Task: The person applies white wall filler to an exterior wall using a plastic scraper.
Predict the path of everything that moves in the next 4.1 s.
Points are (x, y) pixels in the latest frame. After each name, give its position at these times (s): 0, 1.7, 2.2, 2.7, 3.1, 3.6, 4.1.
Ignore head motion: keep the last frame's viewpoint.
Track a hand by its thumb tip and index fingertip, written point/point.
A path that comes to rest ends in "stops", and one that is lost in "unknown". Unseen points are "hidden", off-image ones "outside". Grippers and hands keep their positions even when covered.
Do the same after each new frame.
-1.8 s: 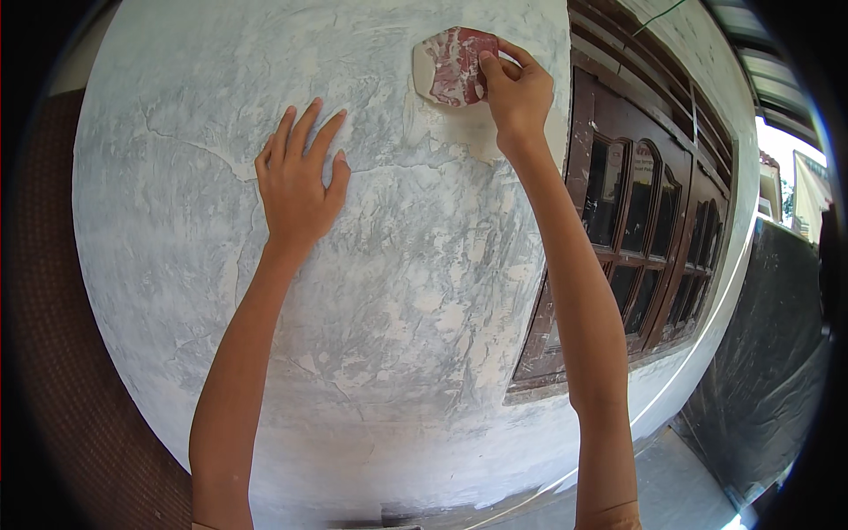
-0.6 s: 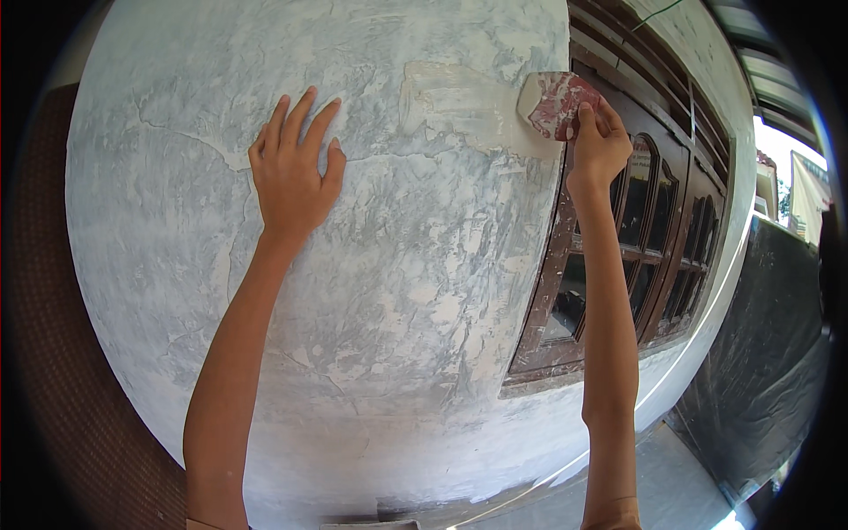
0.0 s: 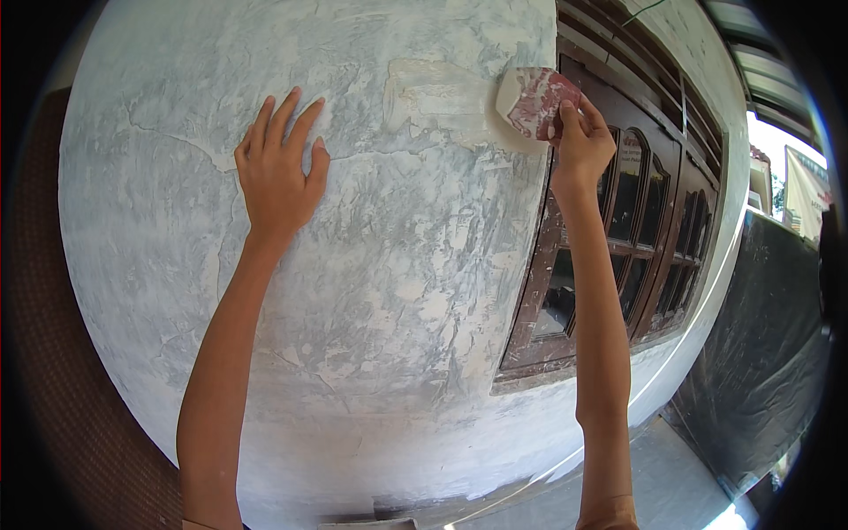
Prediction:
red plastic scraper: (537, 102) (436, 104) (458, 87) (471, 78) (446, 84) (464, 87) (414, 84)
right hand: (561, 101)/(568, 95) (478, 96)/(486, 85) (492, 79)/(501, 69) (506, 72)/(514, 65) (482, 73)/(491, 64) (498, 78)/(508, 71) (449, 68)/(457, 59)

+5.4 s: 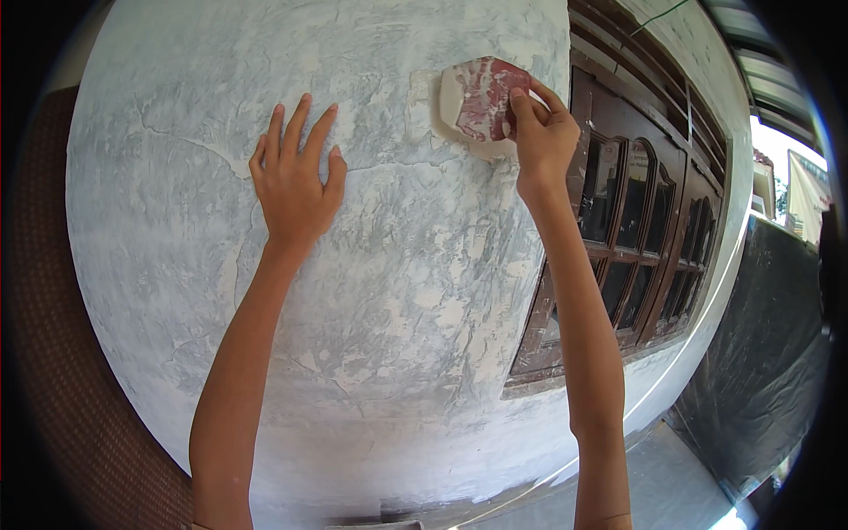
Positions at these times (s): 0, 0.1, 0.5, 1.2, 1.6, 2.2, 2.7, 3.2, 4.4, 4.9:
red plastic scraper: (484, 98) (450, 98) (508, 98) (468, 101) (502, 92) (468, 108) (466, 113) (563, 127) (587, 146) (567, 140)
right hand: (518, 93)/(524, 83) (491, 89)/(498, 80) (534, 95)/(539, 87) (498, 94)/(504, 86) (529, 89)/(536, 82) (504, 99)/(509, 88) (503, 105)/(510, 95) (586, 130)/(590, 124) (607, 146)/(612, 141) (592, 139)/(594, 133)

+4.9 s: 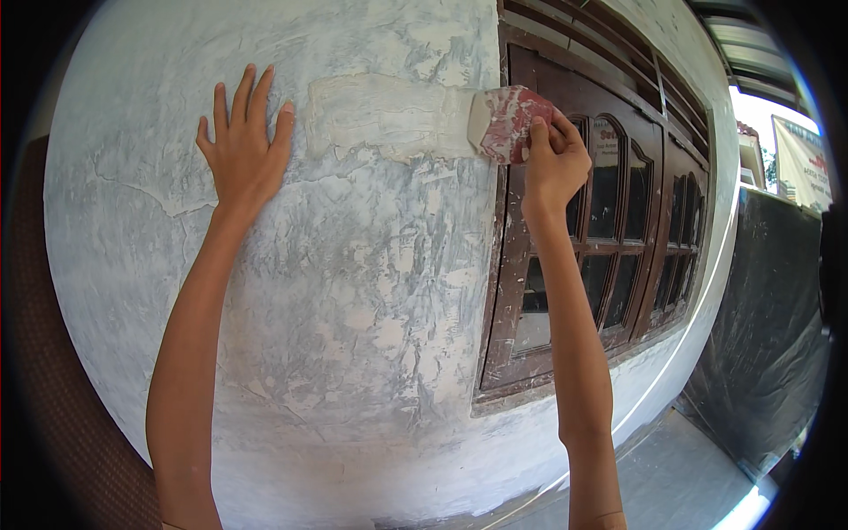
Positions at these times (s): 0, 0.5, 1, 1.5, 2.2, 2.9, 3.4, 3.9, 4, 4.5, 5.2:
red plastic scraper: (509, 125) (479, 124) (407, 112) (393, 104) (394, 129) (434, 352) outside outside outside stops
left hand: (285, 110)/(268, 71) (292, 111)/(273, 69) (291, 120)/(275, 75) (214, 188)/(212, 142) (197, 251)/(192, 208) (233, 432)/(220, 400) outside outside stops
right hand: (536, 119)/(541, 113) (509, 116)/(516, 108) (448, 96)/(458, 86) (427, 89)/(439, 80) (424, 118)/(436, 106) (460, 351)/(468, 332) outside outside outside outside outside

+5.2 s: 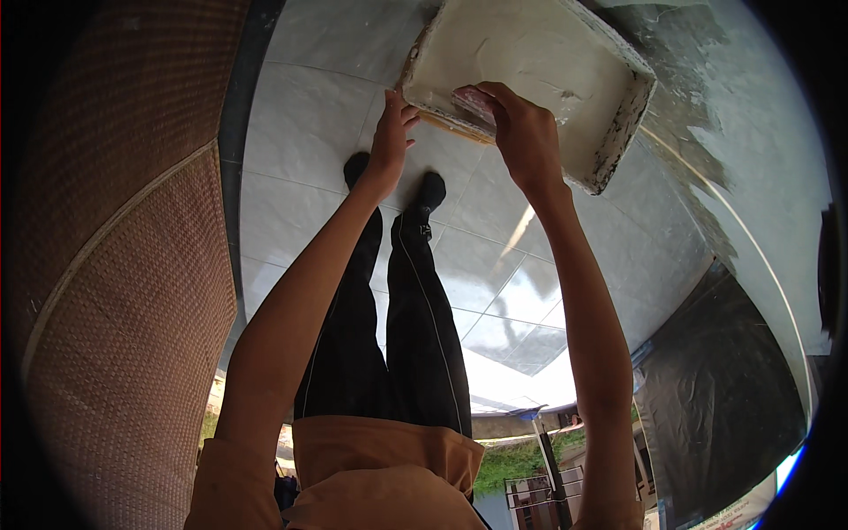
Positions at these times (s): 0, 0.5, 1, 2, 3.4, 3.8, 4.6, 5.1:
red plastic scraper: (476, 102) (488, 107) (700, 50) hidden hidden hidden hidden hidden
right hand: (492, 101)/(481, 88) (504, 107)/(497, 90) (751, 85)/(729, 59) unknown

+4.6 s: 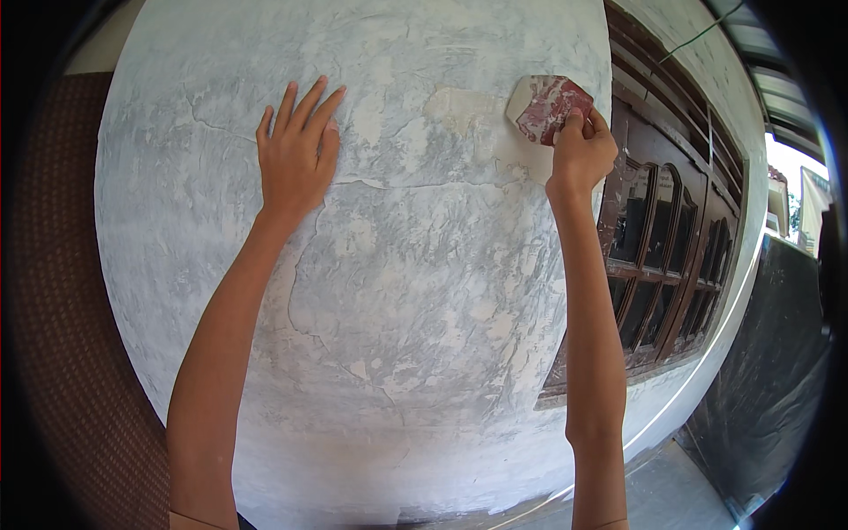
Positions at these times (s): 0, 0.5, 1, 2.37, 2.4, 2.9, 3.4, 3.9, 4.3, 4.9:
red plastic scraper: (547, 109) (542, 106) (508, 86) (481, 105) (475, 105) (482, 102) (477, 129) (496, 116) (492, 131) (582, 160)
right hand: (570, 106)/(570, 101) (560, 100)/(561, 94) (535, 83)/(538, 71) (530, 106)/(536, 90) (518, 100)/(524, 84) (517, 94)/(524, 80) (517, 121)/(526, 107) (528, 109)/(538, 96) (528, 126)/(537, 113) (598, 157)/(602, 145)

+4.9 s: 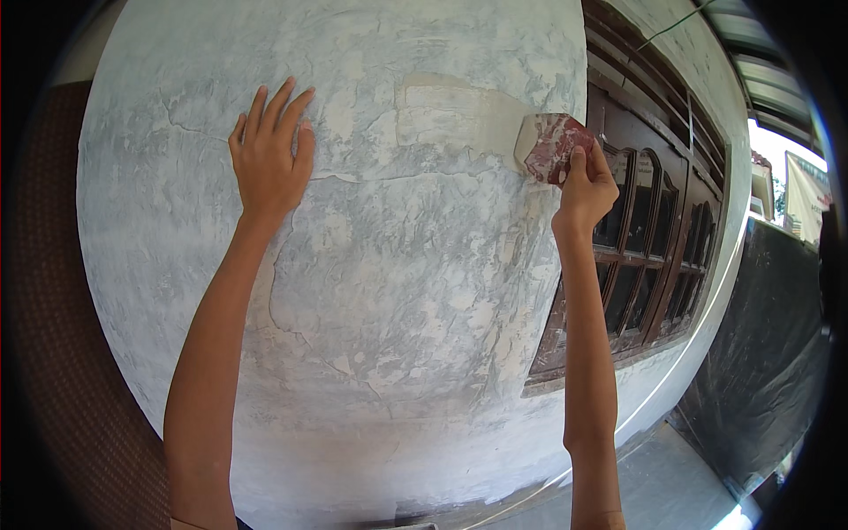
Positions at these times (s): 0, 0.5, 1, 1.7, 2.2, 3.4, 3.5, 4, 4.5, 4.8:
red plastic scraper: (554, 146) (494, 106) (471, 93) (529, 104) (557, 123) (488, 112) (485, 113) (520, 116) (470, 96) (527, 114)
right hand: (570, 141)/(574, 130) (524, 103)/(527, 93) (505, 87)/(511, 77) (550, 101)/(554, 91) (573, 123)/(576, 115) (525, 108)/(528, 97) (517, 107)/(520, 97) (553, 117)/(553, 107) (511, 93)/(513, 82) (555, 116)/(557, 105)

